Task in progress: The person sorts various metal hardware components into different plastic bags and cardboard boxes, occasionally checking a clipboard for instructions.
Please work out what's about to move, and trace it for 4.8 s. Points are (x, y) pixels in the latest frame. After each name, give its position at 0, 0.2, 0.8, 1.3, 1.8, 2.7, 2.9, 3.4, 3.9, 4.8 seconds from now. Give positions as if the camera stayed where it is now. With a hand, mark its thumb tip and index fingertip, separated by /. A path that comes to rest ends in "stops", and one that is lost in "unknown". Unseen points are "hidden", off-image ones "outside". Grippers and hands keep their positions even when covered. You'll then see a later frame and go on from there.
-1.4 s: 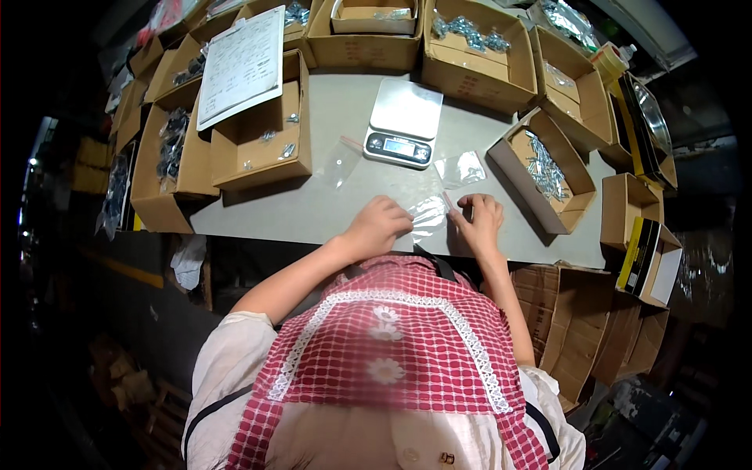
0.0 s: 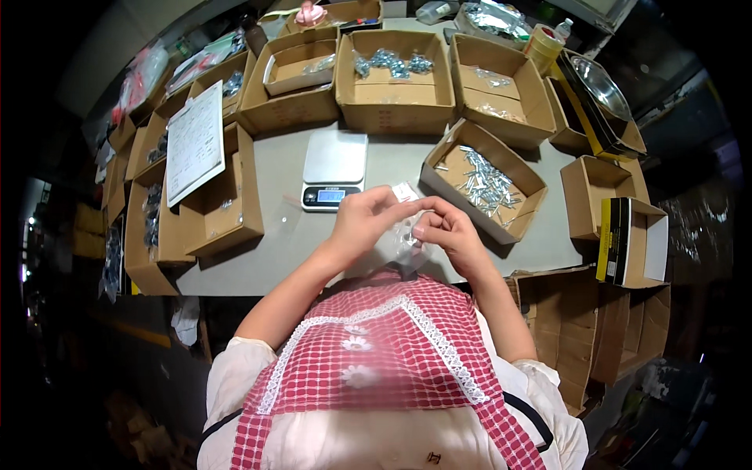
small clear zip bag: (407, 243) (425, 230) (434, 209) (388, 229) (388, 221) (422, 219) (417, 217) stops
cardboard box of long silver screws: (484, 181) (484, 181) (484, 181) (474, 193) (462, 210) stops
left hand: (409, 210)/(401, 217) (423, 222)/(417, 213) (416, 215)/(425, 185) (401, 244)/(398, 224) (414, 247)/(423, 221) (447, 232)/(444, 209) (442, 231)/(436, 214) stops
right hand: (416, 230)/(410, 212) (428, 226)/(422, 208) (457, 246)/(426, 226) (451, 230)/(449, 225) (448, 215)/(454, 208) (443, 214)/(438, 207) (458, 194)/(455, 185) (446, 215)/(452, 206) (454, 198)/(453, 195) (436, 213)/(447, 208)

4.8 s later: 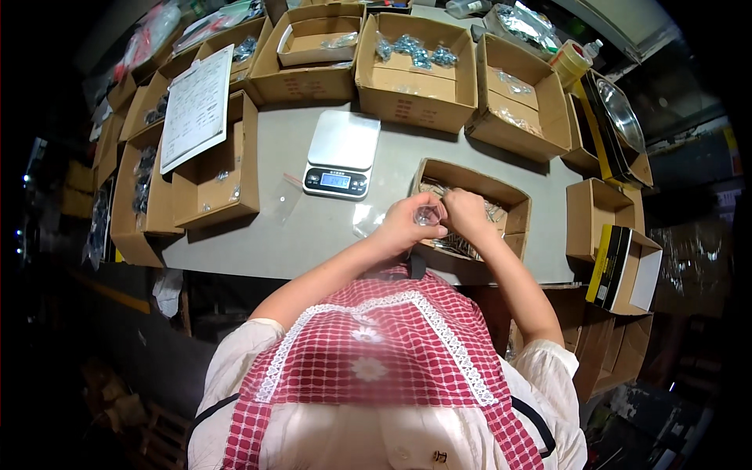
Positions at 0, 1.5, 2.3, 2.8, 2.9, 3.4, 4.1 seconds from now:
right hand: (439, 211)/(451, 208) (462, 192)/(466, 188) (437, 209)/(441, 205) (434, 216)/(440, 206) (434, 215)/(440, 207) (465, 200)/(465, 196) (462, 190)/(466, 185)

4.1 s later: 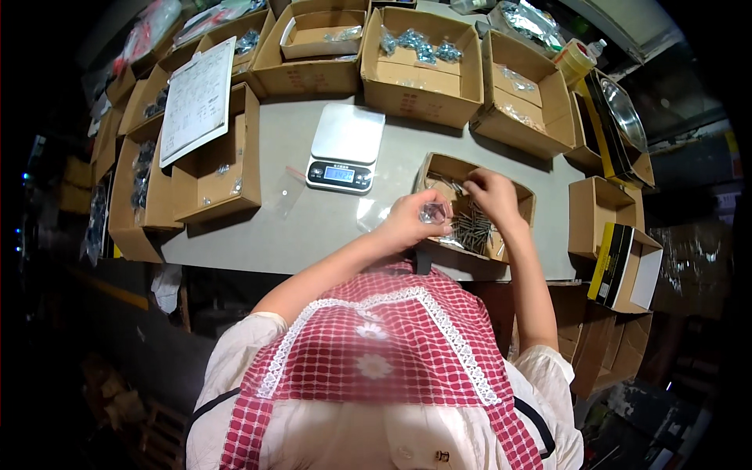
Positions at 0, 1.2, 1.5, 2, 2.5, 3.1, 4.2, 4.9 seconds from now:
right hand: (467, 185)/(471, 181) (446, 198)/(458, 196) (446, 184)/(452, 179) (451, 196)/(448, 189) (471, 199)/(484, 199) (460, 195)/(460, 189) (491, 221)/(487, 215) (472, 201)/(466, 187)

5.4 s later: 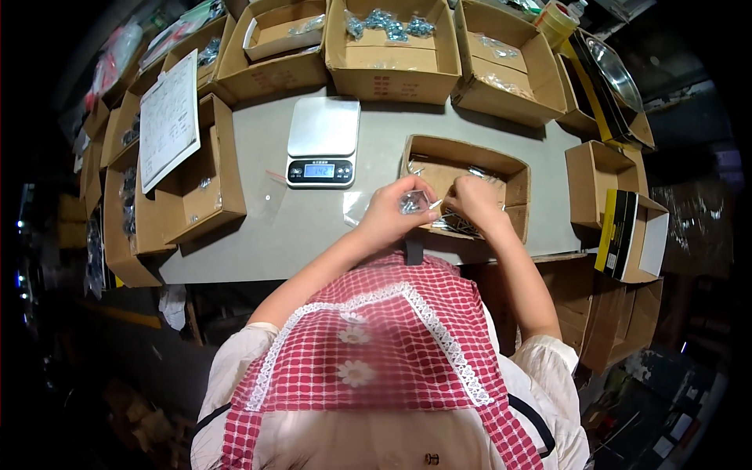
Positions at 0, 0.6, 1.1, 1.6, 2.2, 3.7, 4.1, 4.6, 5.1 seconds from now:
small clear zip bag: (414, 203) (414, 203) (415, 203) (391, 218) (406, 234) (398, 242) stops
left hand: (436, 217)/(431, 201) (438, 216)/(432, 201) (436, 216)/(431, 202) (391, 185)/(392, 177) (427, 259)/(433, 228) (427, 264)/(433, 237) (424, 266)/(422, 250) (422, 266)/(419, 249) (423, 263)/(426, 237)
right hand: (452, 198)/(459, 197) (455, 188)/(458, 183) (447, 180)/(446, 169) (427, 192)/(430, 183) (425, 236)/(416, 220) (415, 238)/(405, 232) (432, 195)/(439, 186) (427, 200)/(426, 193) (415, 225)/(411, 212)

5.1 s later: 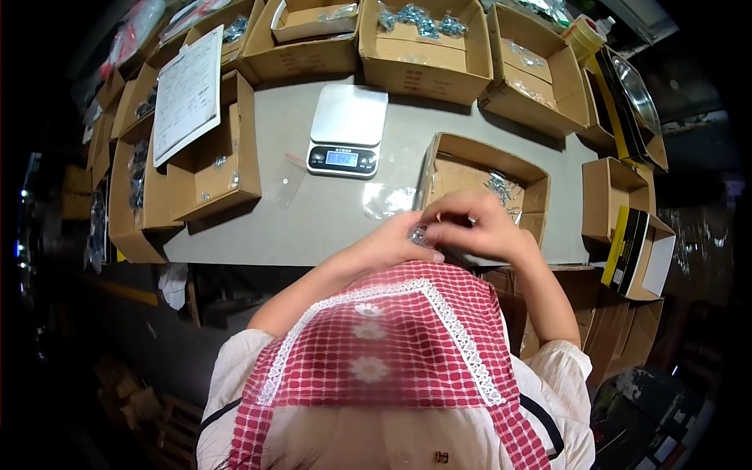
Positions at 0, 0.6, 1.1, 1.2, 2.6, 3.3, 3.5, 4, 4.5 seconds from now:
right hand: (440, 222)/(437, 208) (442, 184)/(444, 166) (452, 185)/(460, 178) (455, 184)/(463, 175) (435, 169)/(449, 164) (453, 173)/(454, 170) (445, 218)/(444, 206) (470, 214)/(481, 204) (488, 194)/(485, 196)

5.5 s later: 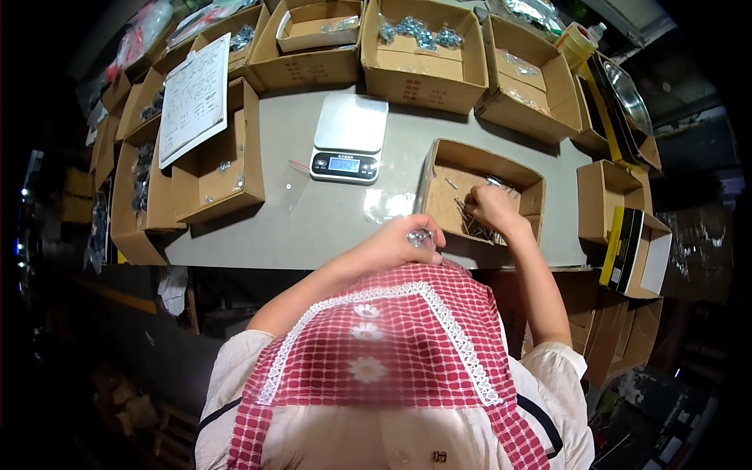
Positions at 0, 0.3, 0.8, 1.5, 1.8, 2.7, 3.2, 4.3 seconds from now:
right hand: (468, 210)/(476, 205) (472, 206)/(472, 206) (467, 203)/(466, 197) (451, 215)/(455, 212) (450, 205)/(456, 200) (463, 202)/(463, 192) (469, 205)/(473, 198) (436, 240)/(435, 231)

